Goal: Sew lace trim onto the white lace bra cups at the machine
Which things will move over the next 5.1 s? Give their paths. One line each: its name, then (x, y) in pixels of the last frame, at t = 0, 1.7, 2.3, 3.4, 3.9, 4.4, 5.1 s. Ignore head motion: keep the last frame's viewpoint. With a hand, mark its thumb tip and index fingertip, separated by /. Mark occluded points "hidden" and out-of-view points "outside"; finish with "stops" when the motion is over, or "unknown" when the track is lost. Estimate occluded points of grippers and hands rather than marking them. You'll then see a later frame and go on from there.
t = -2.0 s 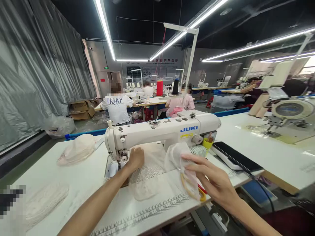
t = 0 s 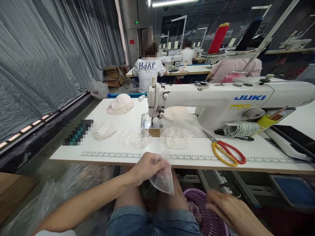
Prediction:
sheer white mesh piece: (163, 176) (130, 166) (136, 140) (132, 138) stops
sheer white mesh piece: hidden hidden hidden (194, 119) (199, 140) (223, 152) (201, 163)
left hand: (172, 161)/(171, 172) (136, 141)/(134, 146) (139, 130)/(140, 127) (189, 147)/(192, 137) (199, 126)/(187, 124) (195, 114)/(193, 109) (201, 149)/(196, 152)

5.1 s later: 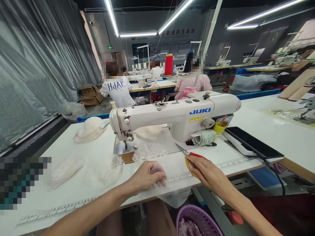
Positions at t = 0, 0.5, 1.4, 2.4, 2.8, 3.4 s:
sheer white mesh piece: (173, 187) (151, 219) (126, 229) outside outside outside
left hand: (169, 173)/(165, 177) (154, 219)/(160, 200) (113, 235)/(113, 235) (127, 218)/(123, 234) (127, 212)/(119, 230) (139, 215)/(145, 208)
right hand: (194, 167)/(187, 159) (158, 213)/(152, 192) (134, 200)/(142, 206) (119, 232)/(122, 218) (123, 224)/(129, 225) (144, 205)/(152, 216)

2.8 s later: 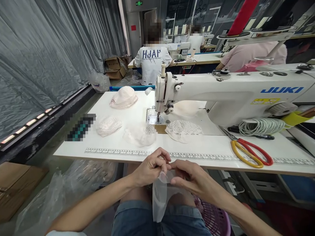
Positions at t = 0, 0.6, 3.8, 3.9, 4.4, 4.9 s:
sheer white mesh piece: (160, 195) (185, 193) hidden hidden hidden (280, 153)
sheer white mesh piece: hidden hidden (187, 113) (187, 112) (259, 131) (212, 162)
left hand: (174, 168)/(165, 178) (180, 175)/(184, 171) (163, 137)/(171, 136) (183, 125)/(195, 124) (213, 116)/(212, 118) (212, 142)/(203, 149)
right hand: (169, 176)/(171, 178) (189, 169)/(197, 179) (192, 109)/(193, 106) (197, 107)/(195, 108) (281, 140)/(275, 138) (254, 174)/(233, 160)

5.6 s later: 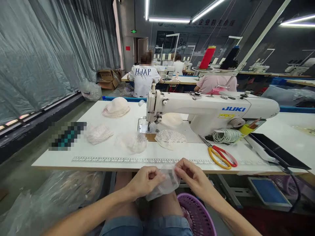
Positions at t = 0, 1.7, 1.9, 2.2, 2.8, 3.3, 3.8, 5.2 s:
sheer white mesh piece: (163, 184) (197, 188) (227, 183) (239, 155) (259, 154) stops
sheer white mesh piece: hidden hidden hidden hidden hidden (170, 126) (175, 127) (173, 191)
right hand: (175, 166)/(178, 173) (200, 181)/(202, 185) (245, 163)/(242, 170) (266, 141)/(265, 140) (249, 140)/(244, 141) (167, 120)/(167, 118) (175, 120)/(175, 119) (182, 174)/(189, 184)

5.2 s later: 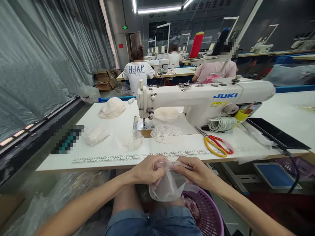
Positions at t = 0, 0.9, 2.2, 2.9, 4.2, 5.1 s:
white lace bra cup: (129, 140) (129, 140) (143, 145) (145, 148) (148, 138) (149, 135)
sheer white mesh piece: (124, 141) hidden (140, 148) (142, 151) (146, 140) (148, 139)
sheer white mesh piece: (166, 182) (164, 131) (175, 126) stops
left hand: (166, 171)/(173, 170) (142, 128)/(146, 125) (137, 126)/(138, 131) (140, 130)/(140, 128) (144, 126)/(143, 125) (146, 135)/(145, 135)
right hand: (173, 165)/(181, 174) (171, 125)/(170, 124) (145, 127)/(145, 129) (148, 129)/(143, 131) (151, 124)/(147, 125) (151, 131)/(149, 135)

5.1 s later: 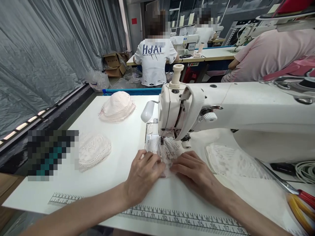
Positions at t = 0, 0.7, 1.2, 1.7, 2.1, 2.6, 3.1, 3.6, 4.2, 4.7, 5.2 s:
white lace bra cup: (166, 156) (162, 156) (163, 155) (160, 145) (158, 140) (157, 142) (157, 138) (142, 161) (142, 178) (144, 193) outside
sheer white mesh piece: (166, 167) (162, 165) (163, 163) (160, 149) (158, 143) (156, 144) (156, 140) (136, 164) (138, 185) (141, 200) outside
left hand: (164, 167)/(163, 167) (160, 169)/(165, 171) (163, 171)/(166, 172) (163, 158)/(165, 158) (161, 149)/(165, 148) (158, 153)/(162, 155) (153, 146)/(159, 146) (159, 188)/(151, 187) (141, 154)/(142, 148) (129, 174)/(130, 164) outside/(132, 232)
right hand: (176, 167)/(171, 173) (176, 175)/(169, 180) (176, 178)/(173, 184) (168, 168)/(166, 152) (169, 162)/(165, 143) (169, 168)/(167, 155) (170, 160)/(166, 149) (171, 164)/(169, 163) (158, 163)/(162, 169) (163, 178)/(166, 176) outside

